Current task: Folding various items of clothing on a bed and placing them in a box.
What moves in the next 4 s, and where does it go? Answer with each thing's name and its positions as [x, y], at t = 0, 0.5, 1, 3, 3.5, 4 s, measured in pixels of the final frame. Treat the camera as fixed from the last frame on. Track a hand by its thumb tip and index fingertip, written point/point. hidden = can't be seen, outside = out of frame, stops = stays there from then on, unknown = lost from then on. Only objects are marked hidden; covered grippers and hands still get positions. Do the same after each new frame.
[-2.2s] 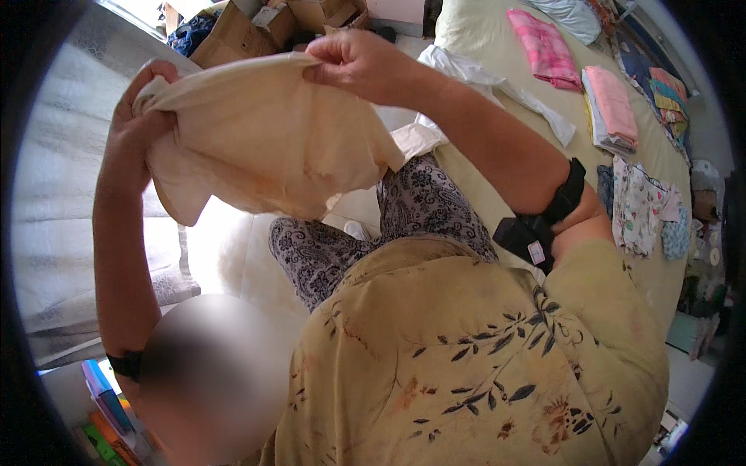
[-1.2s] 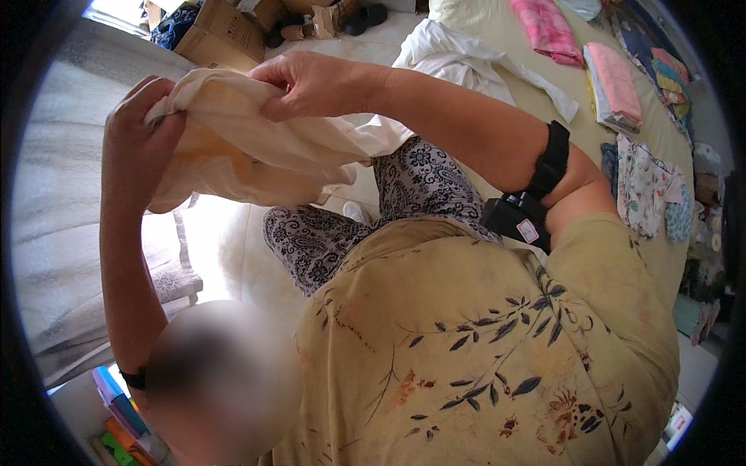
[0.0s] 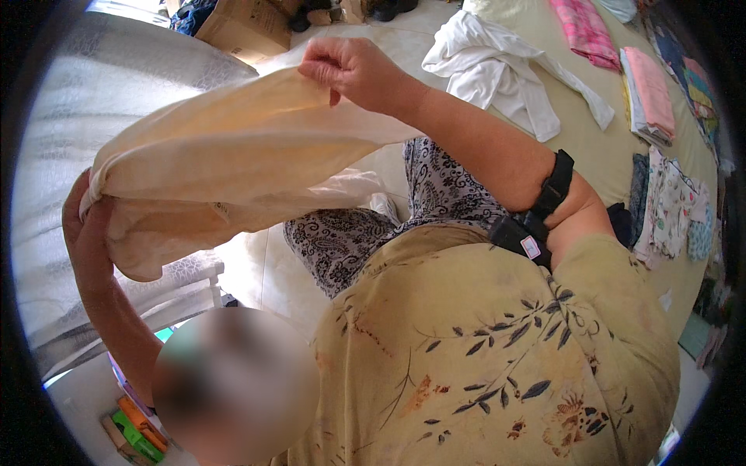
cream long-sleeved shirt: [245, 157] [213, 168] [207, 176] [246, 42] [475, 220] [463, 244]
left hand: [105, 189]/[104, 165] [90, 168]/[91, 148] [93, 174]/[88, 154] unknown
right hand: [302, 70]/[309, 73] [285, 122]/[277, 101] [278, 148]/[279, 124] unknown

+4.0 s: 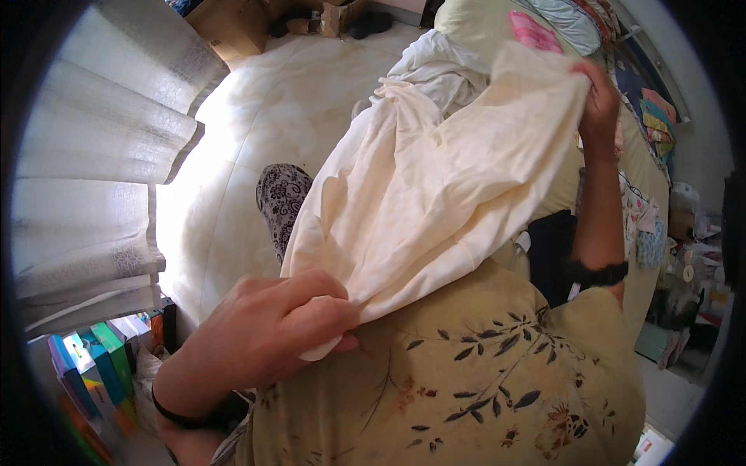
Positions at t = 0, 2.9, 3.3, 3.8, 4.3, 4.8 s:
cream long-sleeved shirt: [425, 192] [563, 41] [474, 139] [442, 151] [435, 157] [459, 152]
left hand: [345, 338]/[333, 319] outside [288, 104]/[295, 112] [258, 144]/[266, 143] [313, 154]/[309, 139] [405, 165]/[398, 152]
right hand: [572, 71]/[569, 66] [584, 110]/[577, 81] [447, 180]/[441, 163] [486, 150]/[485, 146] [524, 136]/[535, 130] [519, 148]/[524, 138]

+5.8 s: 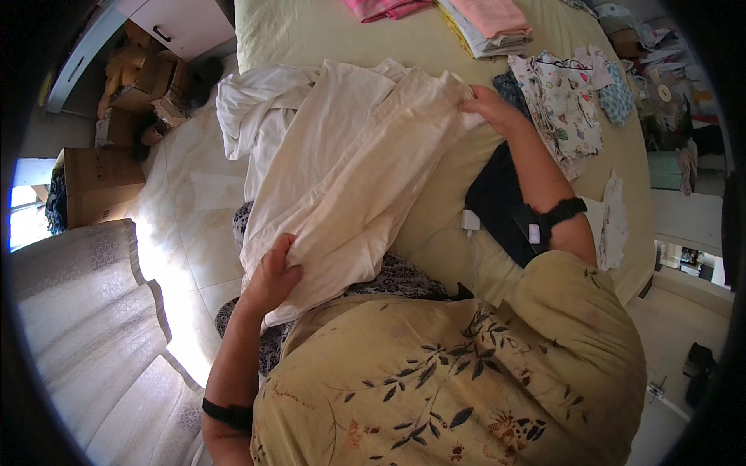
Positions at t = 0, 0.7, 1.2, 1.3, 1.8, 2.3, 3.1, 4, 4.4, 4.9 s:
cream long-sleeved shirt: [350, 186] [339, 186] [336, 186] [341, 187] [353, 185] [340, 188] [328, 188] [373, 195] [353, 184] [354, 195]
left hand: [298, 267]/[299, 242] [300, 247]/[285, 230] [304, 251]/[289, 236] [306, 248]/[292, 231] [316, 267]/[312, 247] [292, 281]/[284, 266] [277, 264]/[274, 255] [279, 283]/[277, 275] [275, 255]/[271, 246] [292, 196]/[289, 185]
right hand: [456, 107]/[446, 96] [421, 87]/[426, 71] [463, 125]/[461, 112] [485, 134]/[486, 122] [534, 96]/[534, 86] [452, 64]/[442, 46] [343, 75]/[344, 58] [529, 134]/[533, 101] [417, 83]/[411, 66] [488, 105]/[479, 82]

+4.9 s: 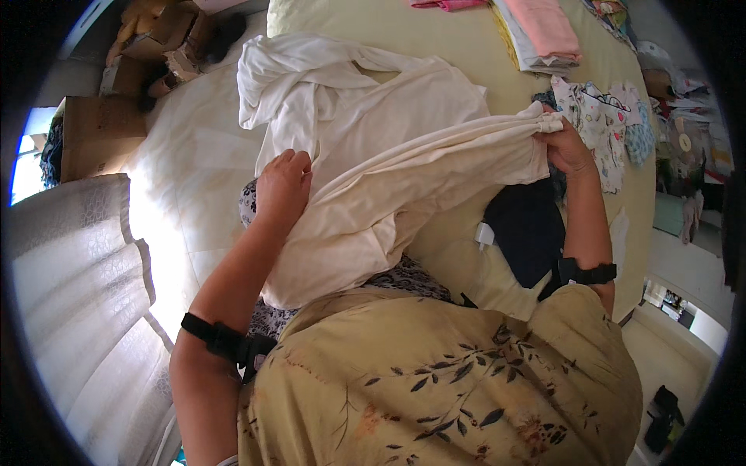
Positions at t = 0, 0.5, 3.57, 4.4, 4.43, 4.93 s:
cream long-sleeved shirt: [379, 192] [394, 177] [272, 265] [375, 208] [370, 204] [356, 208]
left hand: [310, 179]/[308, 167] [319, 197]/[321, 189] [141, 295]/[130, 277] [231, 269]/[238, 248] [235, 264]/[240, 245] [244, 250]/[241, 219]
right hand: [533, 128]/[527, 102] [483, 83]/[473, 63] unknown

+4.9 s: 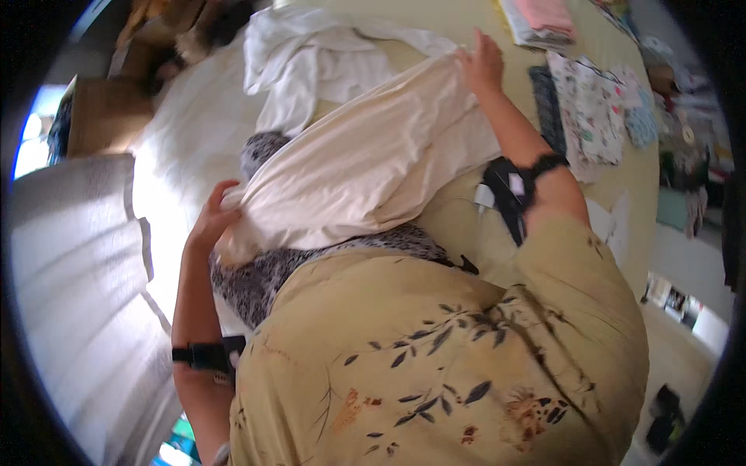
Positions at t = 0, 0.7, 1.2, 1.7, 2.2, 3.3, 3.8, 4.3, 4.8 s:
cream long-sleeved shirt: [367, 157] [350, 160] [321, 188] [305, 188] [303, 192] [316, 192] [319, 194] [339, 159] [308, 186]
left hand: [250, 193]/[250, 163] [252, 204]/[281, 200] [216, 220]/[213, 202] [216, 225]/[215, 203] [208, 223]/[211, 203] [211, 210]/[227, 193] [209, 222]/[215, 207] [212, 227]/[219, 213] [224, 246]/[210, 230]
right hand: [469, 46]/[484, 30] [334, 189]/[317, 159] [272, 191]/[263, 164] [236, 184]/[237, 170] [226, 191]/[226, 186] [245, 205]/[235, 201] [236, 187]/[225, 178] [265, 241]/[239, 218] [224, 237]/[212, 224]

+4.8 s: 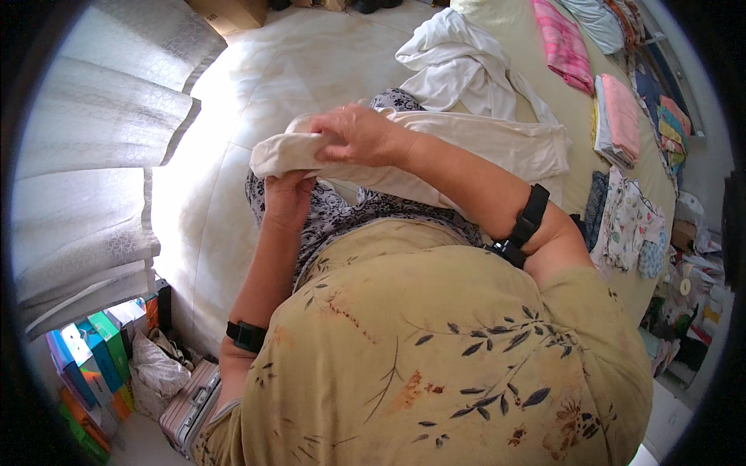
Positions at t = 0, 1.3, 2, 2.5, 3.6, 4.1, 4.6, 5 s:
cream long-sleeved shirt: [425, 151] [442, 147] [474, 146] [464, 152] [510, 165] [502, 164] [532, 166] [526, 172]
left hand: [304, 161]/[295, 140] [294, 148]/[309, 131] [294, 128]/[299, 119] [298, 123]/[294, 115] [441, 138]/[437, 119] [391, 151]/[423, 147] [512, 141]/[527, 141] [513, 141]/[537, 124]
right hand: [324, 148]/[319, 130] [289, 134]/[291, 124] [318, 135]/[320, 103] [412, 156]/[418, 116] [454, 188]/[447, 176] [445, 150]/[449, 130] [485, 161]/[475, 144] [526, 172]/[515, 151]

